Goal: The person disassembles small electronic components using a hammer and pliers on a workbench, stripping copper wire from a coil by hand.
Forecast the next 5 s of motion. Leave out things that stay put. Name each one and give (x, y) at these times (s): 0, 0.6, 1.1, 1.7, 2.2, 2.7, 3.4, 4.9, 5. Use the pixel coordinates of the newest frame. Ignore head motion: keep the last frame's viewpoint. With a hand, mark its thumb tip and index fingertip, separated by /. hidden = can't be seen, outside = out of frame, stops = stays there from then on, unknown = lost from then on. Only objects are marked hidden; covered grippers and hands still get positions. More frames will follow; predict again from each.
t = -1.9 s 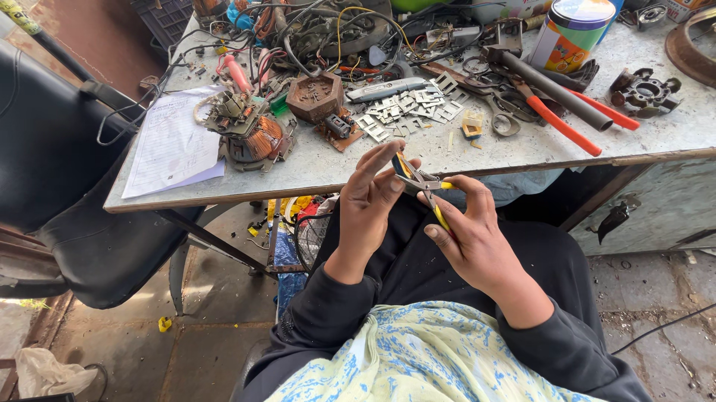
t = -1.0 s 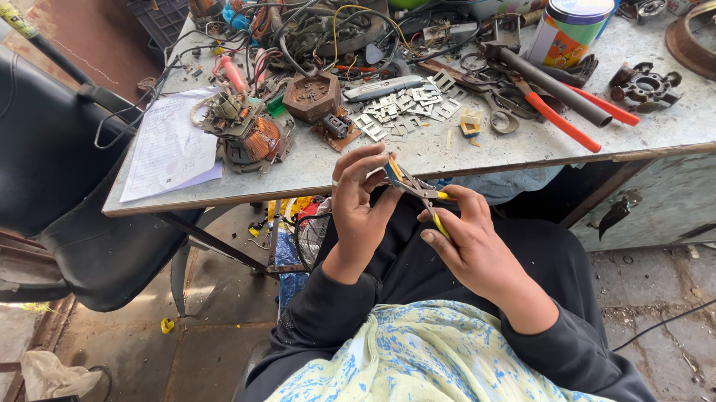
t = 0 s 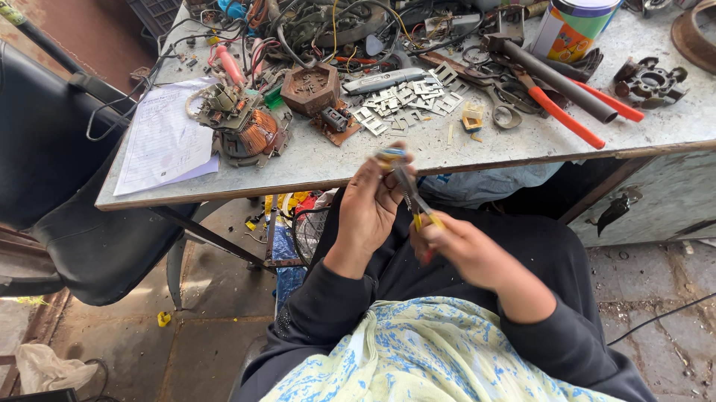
yellow and red handled needle-nose pliers: (416, 205) (426, 191) (426, 193) (420, 199) (409, 204) (377, 212) (374, 200) (390, 182) (376, 188)
small blue-taped copper coil on yellow bobbin: (390, 156) (380, 162) (386, 168) (387, 170) (379, 179) (344, 185) (320, 187) (339, 182) (334, 182)
left hand: (368, 162)/(396, 146) (356, 161)/(377, 139) (382, 180)/(382, 146) (380, 183)/(378, 148) (381, 196)/(371, 160) (347, 202)/(337, 171) (313, 189)/(324, 171) (326, 185)/(331, 167) (322, 186)/(325, 169)
right hand: (427, 230)/(416, 241) (424, 227)/(438, 205) (425, 227)/(441, 204) (416, 242)/(425, 223) (409, 237)/(423, 219) (379, 243)/(387, 238) (377, 235)/(383, 227) (381, 220)/(389, 189) (375, 228)/(384, 194)

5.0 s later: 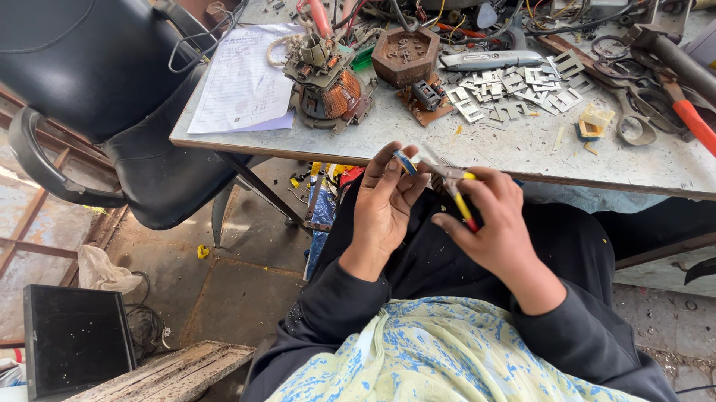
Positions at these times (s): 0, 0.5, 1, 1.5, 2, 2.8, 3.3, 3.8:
yellow and red handled needle-nose pliers: (450, 178) (439, 184) (437, 189) (439, 191) (439, 202) (454, 185) stops
left hand: (390, 163)/(398, 145) (395, 164)/(400, 145) (388, 164)/(397, 147) (385, 176)/(390, 156) (385, 167)/(402, 151) (407, 182)/(410, 153) (393, 164)/(410, 145) (387, 156)/(399, 147)
right hand: (438, 221)/(458, 185) (432, 221)/(451, 188) (431, 229)/(451, 193) (435, 232)/(452, 197) (437, 231)/(446, 217) (445, 215)/(467, 196) (445, 221)/(442, 210) (454, 220)/(466, 195)

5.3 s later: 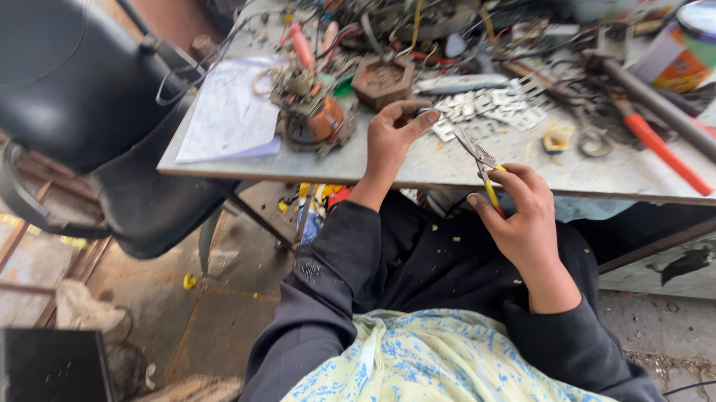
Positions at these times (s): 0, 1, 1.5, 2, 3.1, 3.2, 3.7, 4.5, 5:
yellow and red handled needle-nose pliers: (482, 163) (461, 191) (464, 209) (509, 194) (574, 251) (562, 260) (553, 273) (563, 264) (562, 263)
small blue-taped copper coil on yellow bobbin: (426, 112) (419, 163) (418, 170) (485, 208) (527, 213) (523, 210) (527, 233) (523, 209) (523, 210)
left hand: (435, 116)/(431, 107) (407, 173)/(405, 164) (399, 165)/(408, 157) (466, 210)/(478, 195) (518, 209)/(546, 197) (511, 199)/(540, 195) (524, 221)/(541, 228) (514, 203)/(539, 194) (514, 203)/(538, 197)
right hand: (472, 199)/(489, 174) (472, 220)/(477, 196) (466, 244)/(461, 229) (487, 229)/(500, 207) (548, 287)/(580, 268) (545, 297)/(578, 280) (555, 303)/(570, 292) (554, 293)/(573, 276) (556, 292)/(573, 276)

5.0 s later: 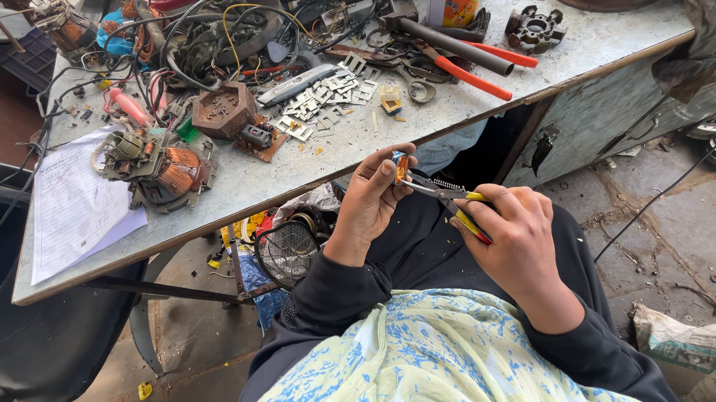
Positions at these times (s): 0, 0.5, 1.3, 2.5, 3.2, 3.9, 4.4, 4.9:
yellow and red handled needle-nose pliers: (447, 197) (451, 201) (406, 221) (412, 151) (390, 166) (350, 200) (347, 212) (345, 218)
small blue-taped copper coil on yellow bobbin: (399, 166) (403, 172) (349, 173) (394, 187) (347, 177) (305, 189) (299, 194) (297, 195)
left hand: (387, 164)/(407, 149) (389, 166)/(410, 150) (331, 174)/(349, 151) (384, 205)/(381, 182) (344, 197)/(338, 194) (308, 206)/(299, 207) (304, 208)/(291, 211) (295, 211)/(291, 203)
right hand: (455, 223)/(460, 203) (448, 233)/(447, 214) (430, 244)/(425, 222) (403, 192)/(400, 186) (383, 208)/(390, 199) (370, 217)/(367, 204) (357, 233)/(357, 220) (358, 240)/(353, 233)

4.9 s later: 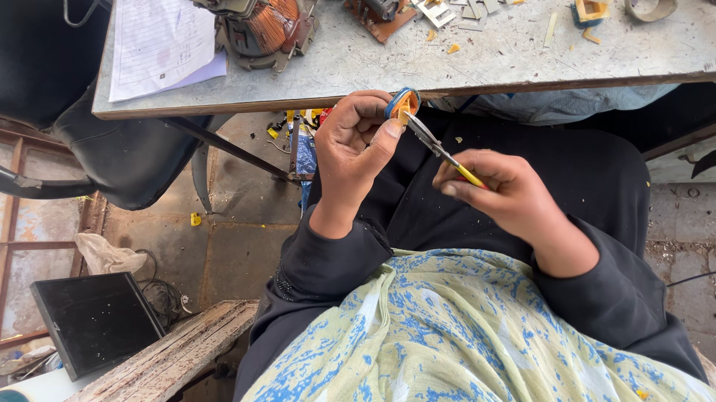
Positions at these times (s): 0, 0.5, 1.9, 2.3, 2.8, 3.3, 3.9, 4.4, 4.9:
yellow and red handled needle-nose pliers: (443, 154) (462, 133) (479, 135) (458, 151) (454, 162) (466, 155) (461, 152) (463, 151) (468, 140)
small blue-taped copper coil on yellow bobbin: (403, 105) (386, 98) (419, 113) (393, 105) (401, 112) (423, 141) (425, 137) (430, 133) (432, 128)
left hand: (392, 124)/(390, 112) (371, 109)/(376, 94) (403, 124)/(409, 109) (388, 125)/(380, 107) (401, 127)/(396, 97) (418, 148)/(420, 127) (422, 146)/(423, 127) (427, 140)/(430, 121) (435, 129)/(432, 115)
right hand: (448, 188)/(445, 176) (458, 173)/(470, 145) (448, 187)/(475, 135) (455, 202)/(447, 178) (466, 203)/(447, 196) (450, 185)/(476, 157) (448, 190)/(475, 169) (450, 191)/(467, 171) (457, 175)/(496, 114)

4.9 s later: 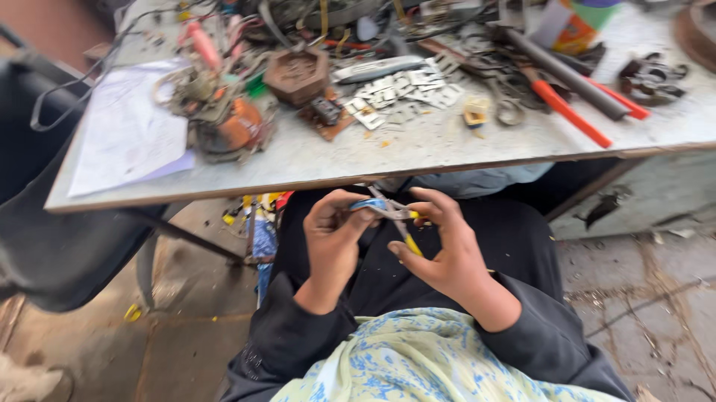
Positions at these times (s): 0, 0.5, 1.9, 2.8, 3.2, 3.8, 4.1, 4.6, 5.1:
yellow and red handled needle-nose pliers: (397, 216) (392, 230) (391, 230) (399, 232) (416, 219) (433, 232) (470, 223) (458, 169) (423, 144)
small blue-taped copper coil on yellow bobbin: (369, 208) (359, 213) (373, 201) (378, 213) (396, 191) (415, 207) (401, 193) (383, 182) (389, 202)
left hand: (372, 209)/(368, 198) (361, 215)/(362, 203) (359, 197)/(367, 192) (371, 210)/(369, 203) (393, 212)/(391, 180) (412, 213)/(429, 205) (399, 197)/(411, 183) (384, 191)/(384, 179) (395, 209)/(392, 192)
right hand: (393, 244)/(414, 195) (390, 259)/(383, 222) (394, 261)/(374, 239) (410, 263)/(386, 261) (411, 244)/(413, 208) (437, 264)/(419, 254) (457, 252)/(446, 228) (452, 186)/(463, 140) (401, 224)/(407, 179)

